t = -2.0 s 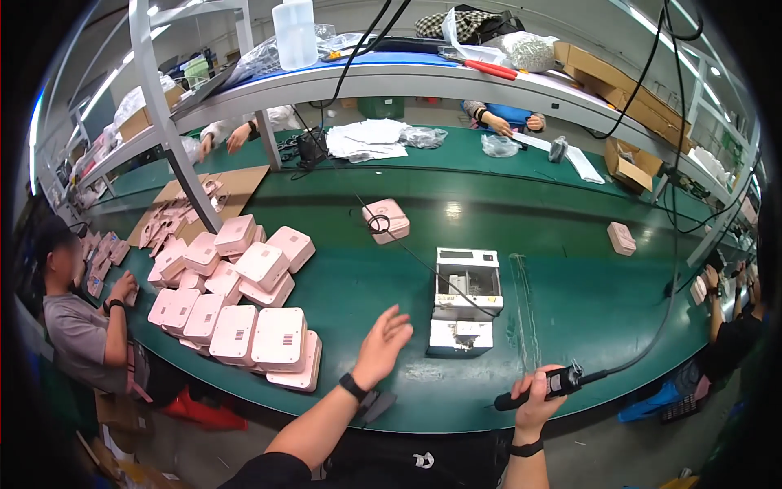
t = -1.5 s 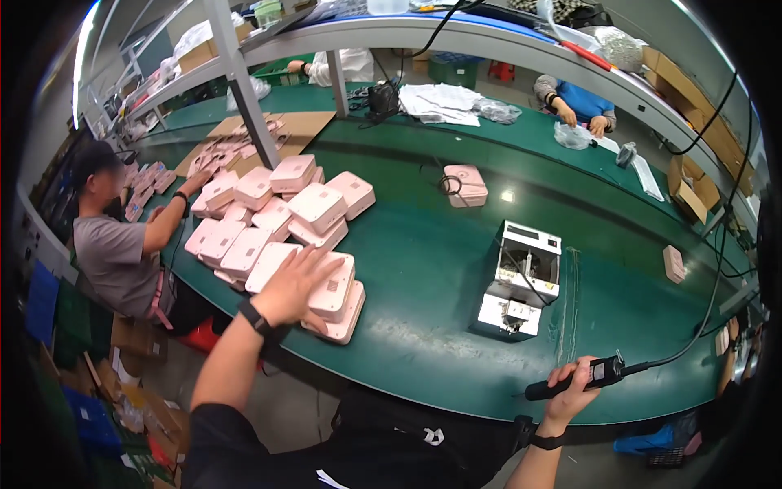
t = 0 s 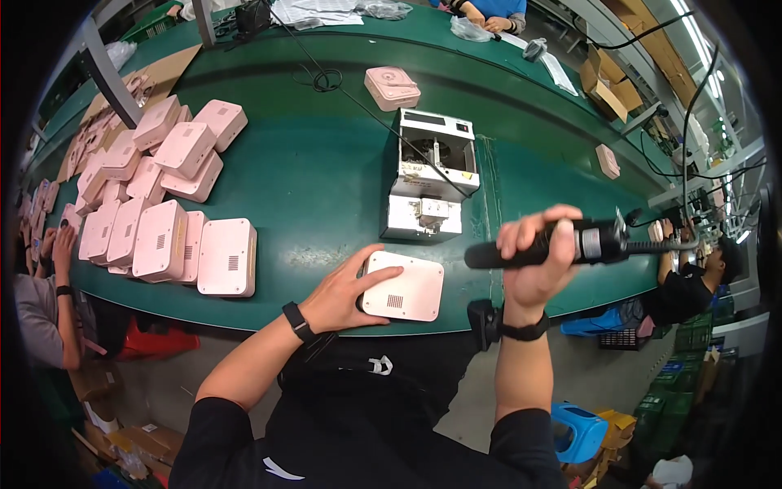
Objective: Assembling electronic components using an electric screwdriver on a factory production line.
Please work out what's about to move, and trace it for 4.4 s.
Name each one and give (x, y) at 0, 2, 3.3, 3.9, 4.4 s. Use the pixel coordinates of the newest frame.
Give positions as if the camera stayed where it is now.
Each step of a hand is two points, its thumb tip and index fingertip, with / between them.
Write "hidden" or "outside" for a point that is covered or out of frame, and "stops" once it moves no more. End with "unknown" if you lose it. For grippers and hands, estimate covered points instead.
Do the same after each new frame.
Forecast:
black electric screwdriver: (550, 246) hidden (499, 197) (483, 208) (517, 195)
pink plastic device housing: (402, 287) hidden (403, 273) (403, 275) (423, 279)
left hand: (384, 318)/(400, 270) (403, 294)/(408, 240) (390, 306)/(401, 260) (390, 309)/(403, 262) (408, 311)/(423, 264)
right hand: (563, 220)/(548, 212) (461, 144)/(460, 148) (499, 170)/(485, 170) (482, 184)/(473, 185) (524, 163)/(512, 161)

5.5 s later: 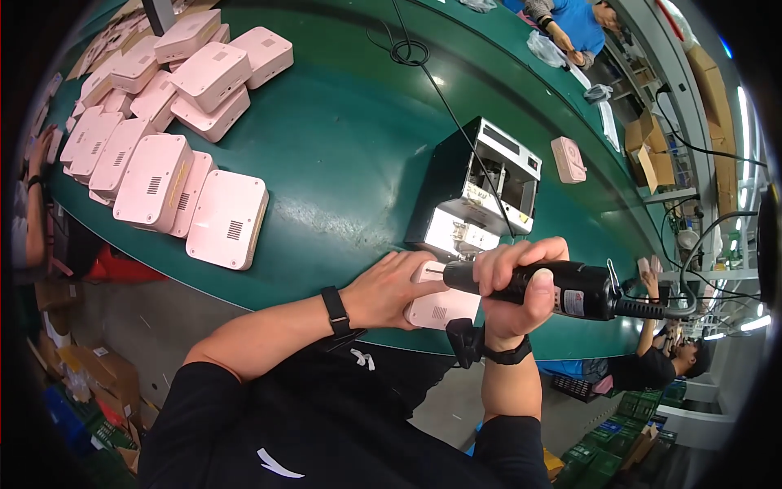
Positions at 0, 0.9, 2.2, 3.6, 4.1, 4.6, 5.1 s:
black electric screwdriver: (535, 285) (569, 258) (554, 338) (561, 387) (564, 405) (594, 339) (563, 272)
pink plastic device housing: (441, 297) (424, 292) (423, 285) stops
left hand: (419, 323)/(448, 287) (396, 318)/(427, 276) (374, 310)/(402, 266) (274, 284)/(272, 283) (507, 176)/(515, 164) (390, 309)/(415, 257) (388, 308)/(421, 262)
right hand: (543, 278)/(529, 257) (593, 238)/(575, 228) (587, 328)/(569, 307) (580, 397)/(572, 361) (581, 417)/(575, 381) (620, 333)/(604, 308) (572, 245)/(559, 240)

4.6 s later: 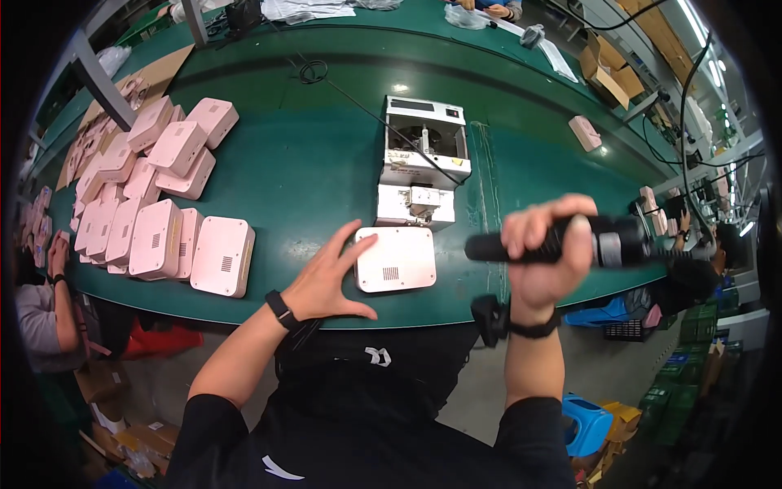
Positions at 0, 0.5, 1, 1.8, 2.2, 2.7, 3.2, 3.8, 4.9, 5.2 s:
black electric screwdriver: (560, 242) (492, 187) (475, 264) (507, 200) (492, 201) (448, 305) (390, 291) (504, 301) (531, 308) (531, 307)
pink plastic device housing: (395, 259) (394, 259) (394, 259) (393, 260) (392, 257) (390, 258) (388, 258) (376, 267) (370, 280) (370, 284)
left hand: (373, 291)/(374, 235) (376, 293)/(387, 240) (376, 295)/(390, 242) (379, 294)/(390, 243) (379, 292)/(390, 242) (379, 293)/(389, 244) (382, 294)/(392, 245) (367, 305)/(375, 255) (351, 331)/(354, 269) (350, 336)/(352, 274)
right hand: (584, 224)/(556, 207) (486, 157)/(475, 160) (478, 259)/(468, 237) (524, 170)/(503, 164) (508, 168)/(486, 166) (465, 362)/(464, 283) (379, 340)/(393, 272) (580, 329)/(546, 273) (550, 292)/(542, 280) (551, 294)/(540, 281)

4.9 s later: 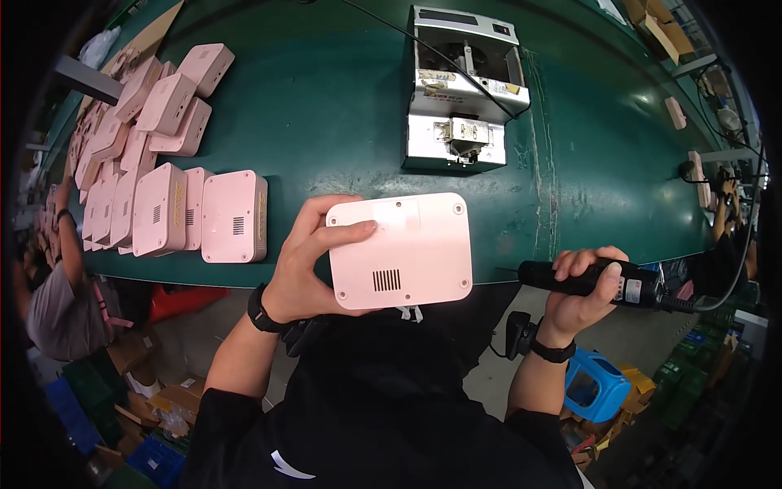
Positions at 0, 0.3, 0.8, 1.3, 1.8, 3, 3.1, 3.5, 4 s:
black electric screwdriver: (589, 281) (589, 281) (591, 280) (590, 279) (601, 339) (667, 119) (664, 135) (670, 208) (591, 108)
pink plastic device housing: (400, 251) (399, 260) (368, 264) (357, 251) (549, 227) (623, 58) stops
pink plastic device housing: (233, 216) (233, 216) (233, 216) (233, 216) (233, 216) (237, 215) (252, 213) (414, 227) (434, 227)
left hand: (379, 298)/(379, 226) (376, 303)/(377, 234) (375, 310)/(385, 244) (378, 310)/(383, 232) (494, 196)/(518, 231) (273, 249)/(245, 210) (280, 254)/(260, 213) (391, 271)/(411, 226) (412, 265)/(436, 207)
right hand: (614, 267)/(605, 249) (614, 269)/(602, 250) (615, 267)/(605, 247) (615, 263)/(603, 244) (621, 335)/(619, 315) (680, 105)/(675, 110) (675, 117)/(670, 123) (688, 184)/(677, 181) (585, 56)/(570, 58)

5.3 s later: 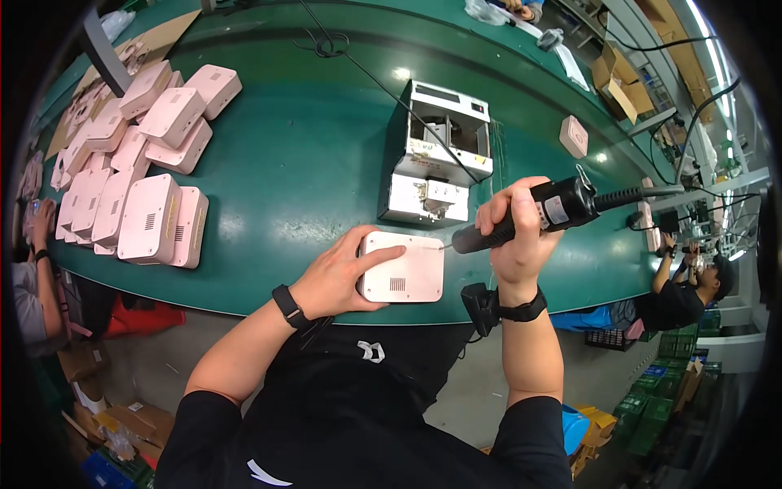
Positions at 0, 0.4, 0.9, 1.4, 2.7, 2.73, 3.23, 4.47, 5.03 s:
black electric screwdriver: (525, 216) (531, 174) (515, 207) (508, 203) (478, 203) (480, 203) (543, 188) (517, 255) (557, 336)
pink plastic device housing: (401, 268) (410, 263) (410, 264) (410, 262) (419, 262) (420, 262) (390, 256) (349, 257) (377, 253)
left hand: (382, 300)/(403, 250) (389, 296)/(412, 247) (390, 296)/(411, 247) (391, 296)/(413, 246) (401, 297)/(424, 249) (401, 296)/(424, 249) (373, 292)/(391, 239) (332, 297)/(343, 239) (418, 307)/(416, 284)
right hand: (524, 191)/(517, 191) (536, 144)/(524, 142) (514, 178)/(502, 174) (512, 178)/(497, 174) (467, 185)/(458, 181) (466, 185)/(458, 182) (556, 154)/(539, 152) (520, 240)/(512, 227) (610, 374)/(589, 315)

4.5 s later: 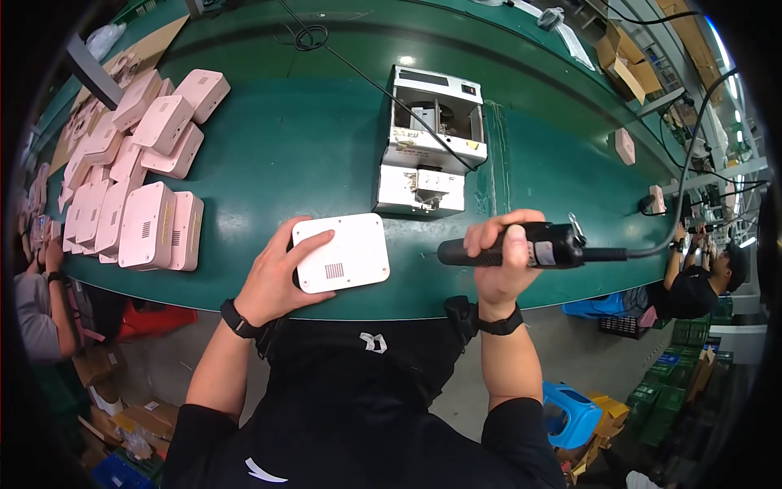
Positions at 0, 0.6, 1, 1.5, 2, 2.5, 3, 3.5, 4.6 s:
black electric screwdriver: (513, 247) (550, 342) (543, 348) (534, 351) (525, 336) (506, 264) (503, 246) (521, 188) (479, 292)
pink plastic device housing: (341, 252) (368, 248) (368, 248) (368, 248) (368, 248) (370, 251) (371, 250) (379, 250) hidden
left hand: (327, 293)/(333, 234) (410, 302)/(408, 279) (400, 297)/(403, 288) (398, 303)/(403, 292) (402, 309)/(404, 293) (351, 294)/(359, 235) (350, 289)/(362, 238) (361, 290)/(370, 239) unknown
right hand: (516, 230)/(508, 216) (607, 388)/(587, 318) (600, 405)/(579, 327) (582, 393)/(561, 325) (556, 355)/(537, 297) (512, 255)/(502, 232) (499, 234)/(491, 217) (527, 157)/(511, 152) (480, 306)/(479, 256)

